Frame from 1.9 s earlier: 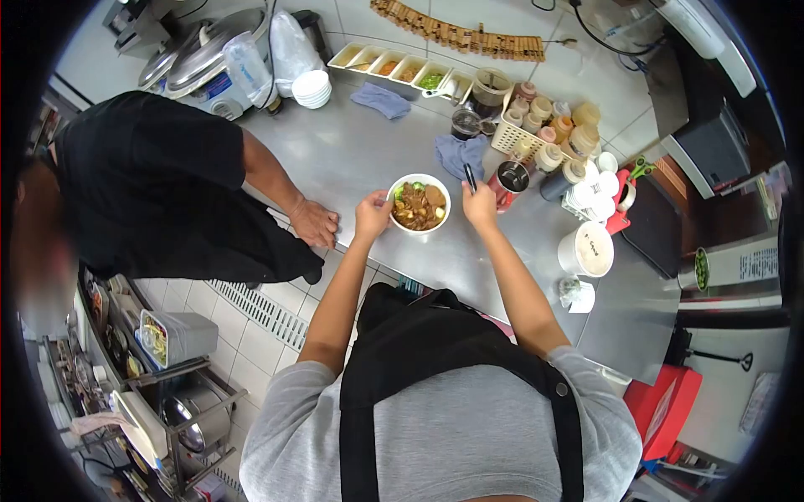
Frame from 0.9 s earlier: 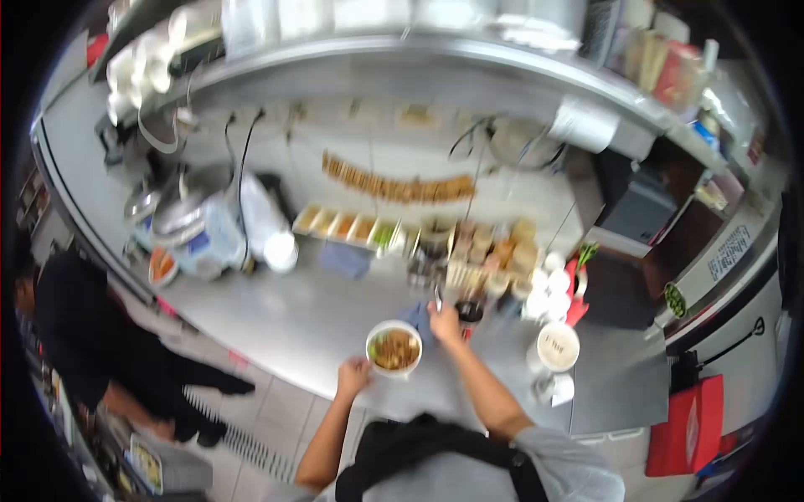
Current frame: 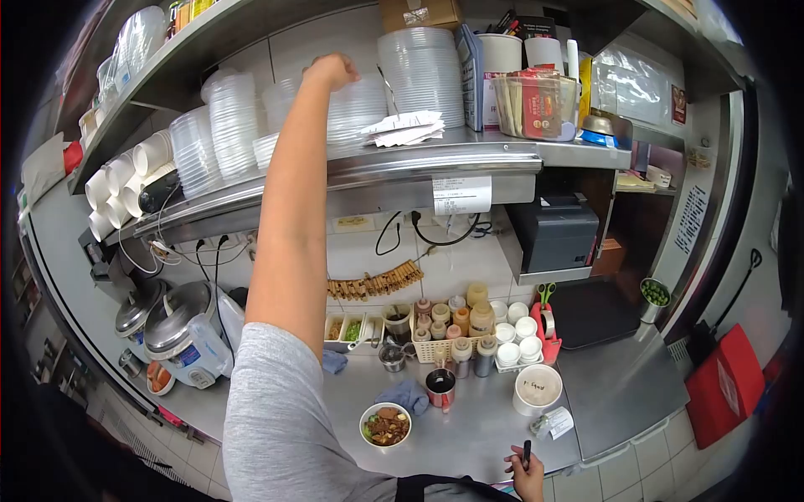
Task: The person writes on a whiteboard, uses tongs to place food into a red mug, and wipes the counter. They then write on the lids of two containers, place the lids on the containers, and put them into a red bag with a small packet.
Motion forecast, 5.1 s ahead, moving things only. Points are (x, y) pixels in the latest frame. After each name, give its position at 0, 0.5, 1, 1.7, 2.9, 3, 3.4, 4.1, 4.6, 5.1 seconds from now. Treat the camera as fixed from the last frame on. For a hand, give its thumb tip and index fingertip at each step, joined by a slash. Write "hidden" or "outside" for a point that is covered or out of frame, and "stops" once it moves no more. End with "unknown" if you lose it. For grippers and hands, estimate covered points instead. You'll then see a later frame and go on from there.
small white paper food bowl: (386, 427) (386, 427) (386, 427) (386, 427) (386, 427) (386, 427) (386, 427) (386, 427) (412, 427) (410, 427)
black marker pen: (526, 454) (493, 431) (431, 412) (401, 415) (574, 336) (587, 356) (608, 396) (507, 402) (444, 422) (431, 410)
strip of clear tape: hidden hidden hidden hidden hidden (568, 347) (577, 375) (455, 416) (411, 427) (410, 426)
left hand: (356, 72)/(353, 69) (351, 225)/(357, 213) (360, 400)/(356, 389) (380, 414)/(368, 398) (538, 328)/(554, 349) (540, 328)/(553, 348) (564, 343)/(558, 348) (400, 405)/(403, 408) (385, 429)/(386, 432) (396, 418)/(392, 434)
right hand: (512, 455)/(512, 446) (487, 420)/(472, 417) (418, 409)/(420, 403) (401, 419)/(400, 401) (561, 335)/(560, 341) (573, 352)/(572, 358) (594, 393)/(594, 399) (500, 408)/(503, 411) (433, 423)/(434, 427) (420, 411)/(439, 418)

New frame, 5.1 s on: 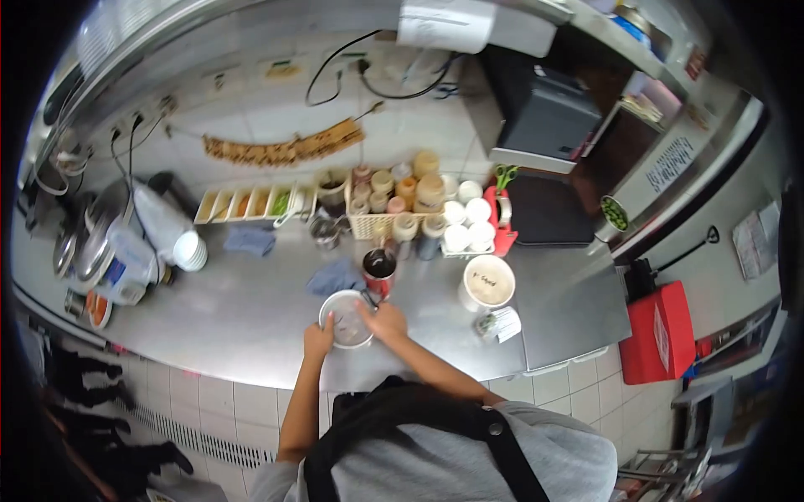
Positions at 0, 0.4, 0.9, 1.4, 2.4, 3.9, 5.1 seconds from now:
small white paper food bowl: (347, 320) (387, 330) stops
clear plastic lid: (347, 319) (387, 328) stops
black marker pen: (369, 300) (415, 313) (431, 341) (440, 309) (396, 330) (410, 327) (400, 340)
strip of clear tape: (347, 319) (387, 328) hidden hidden hidden hidden hidden
left hand: (331, 310)/(327, 328) (362, 320)/(361, 336) (416, 373)/(406, 361) (357, 351)/(342, 358) (361, 321)/(361, 330) (361, 321)/(363, 339) (387, 353)/(369, 308)
right hand: (358, 303)/(379, 309) (405, 313)/(418, 315) (403, 344)/(412, 351) (416, 304)/(417, 308) (375, 329)/(377, 327) (389, 326)/(391, 326) (375, 346)/(384, 341)

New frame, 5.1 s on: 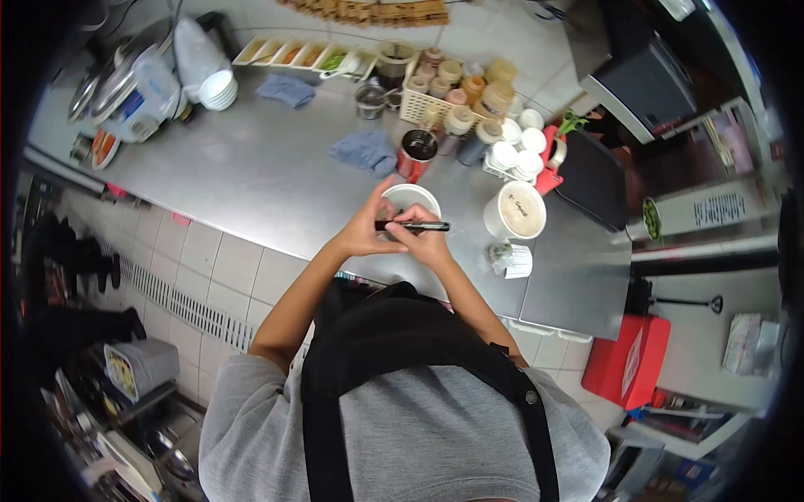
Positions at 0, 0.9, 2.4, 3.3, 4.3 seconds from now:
small white paper food bowl: (410, 211) (436, 212) (504, 219) stops
clear plastic lid: (410, 208) (439, 210) (514, 220) stops
black marker pen: (418, 226) (545, 227) hidden hidden hidden
large white lidded paper tub: (516, 211) (520, 210) (556, 239) stops
left hand: (399, 235)/(398, 179) (419, 220)/(415, 209) (456, 321)/(455, 321) (523, 325)/(521, 309) (514, 312)/(510, 304)
right hand: (389, 224)/(400, 222) (541, 229)/(535, 233) (497, 381)/(496, 384) (465, 432)/(466, 434) (465, 428)/(463, 431)

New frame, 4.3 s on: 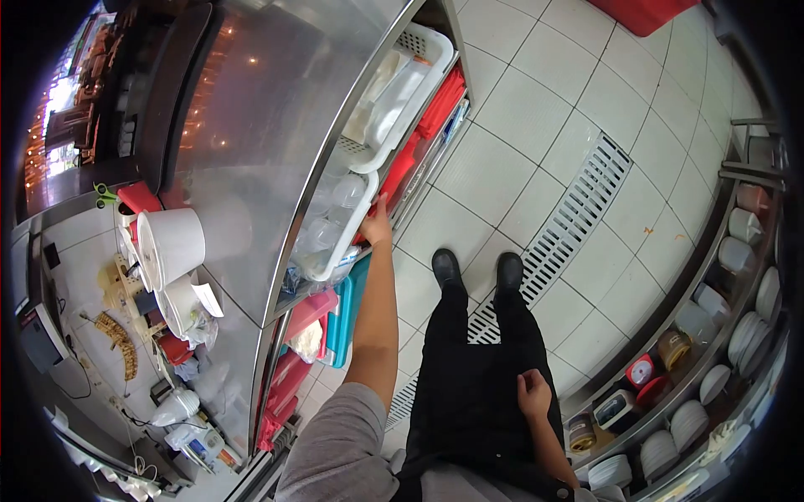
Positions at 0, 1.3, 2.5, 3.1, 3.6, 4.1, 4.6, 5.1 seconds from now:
red fabric bag: (394, 182) (401, 184) (408, 214) (408, 314) (324, 437) (256, 493) outside (204, 426)
left hand: (380, 192)/(370, 192) (371, 213)/(368, 211) (391, 208)/(393, 206) (420, 365)/(420, 364) (327, 461)/(342, 461) outside outside (168, 422)/(166, 405)
right hand: (522, 373)/(526, 376) (408, 171)/(409, 179) (392, 194)/(392, 187) (377, 155)/(376, 153) (397, 296)/(399, 299) (186, 379)/(181, 377) (224, 450)/(237, 446) (197, 397)/(214, 393)

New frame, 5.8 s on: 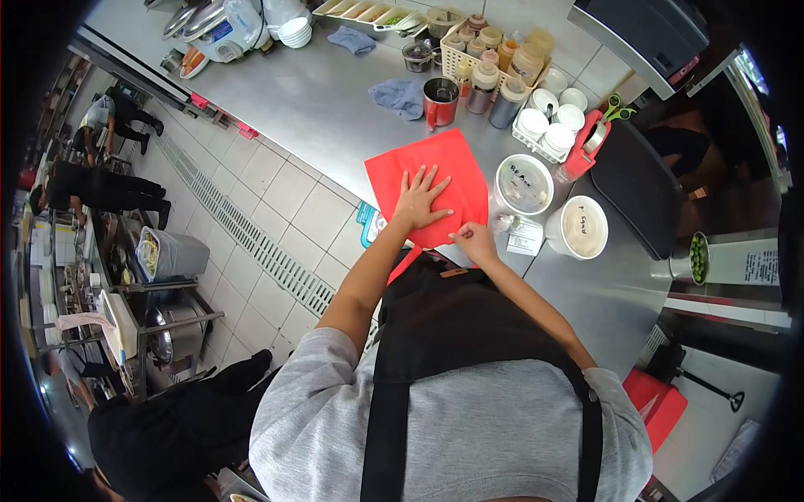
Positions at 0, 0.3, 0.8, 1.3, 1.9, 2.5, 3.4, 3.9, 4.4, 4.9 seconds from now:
large white lidded paper tub: (578, 228) (578, 228) (578, 228) (578, 228) (578, 228) (578, 228) (587, 231) (592, 260) (581, 316) (609, 312)
red fabric bag: (428, 191) (428, 192) (433, 211) (446, 211) (511, 250) (538, 265) (551, 313) (547, 313) (555, 298) (561, 295)
left hand: (452, 209)/(449, 174) (448, 205)/(445, 194) (389, 170)/(397, 174) (467, 196)/(472, 196) (446, 206)/(454, 196) (482, 217)/(484, 210) (515, 303)/(534, 267) (521, 295)/(539, 264) (519, 290)/(532, 267) (525, 268)/(543, 250)
right hand: (450, 233)/(461, 234) (456, 229)/(459, 231) (475, 264)/(474, 260) (496, 237)/(499, 211) (581, 272)/(570, 250) (586, 307)/(578, 298) (586, 244)/(580, 253) (601, 288)/(593, 280) (586, 329)/(589, 328) (555, 273)/(558, 277)

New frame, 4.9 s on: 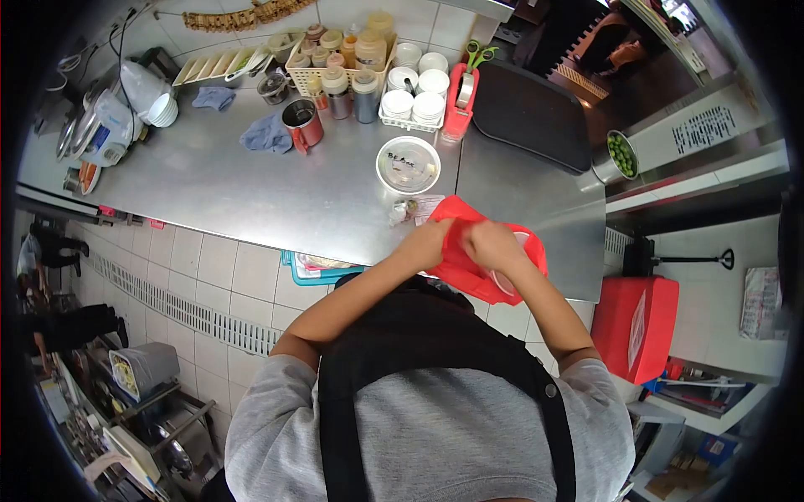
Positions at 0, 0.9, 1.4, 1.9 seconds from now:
small white paper food bowl: (408, 168) (479, 221) (455, 255) (494, 251)
clear plastic lid: (408, 164) (493, 218) (455, 254) (495, 250)
red fabric bag: (484, 252) (471, 264) (481, 254) (505, 252)
left hand: (437, 243)/(447, 219) (439, 260)/(434, 228) (427, 267)/(436, 219) (467, 257)/(493, 223)
right hand: (467, 235)/(473, 237) (517, 236)/(508, 237) (481, 266)/(474, 265) (502, 263)/(503, 270)

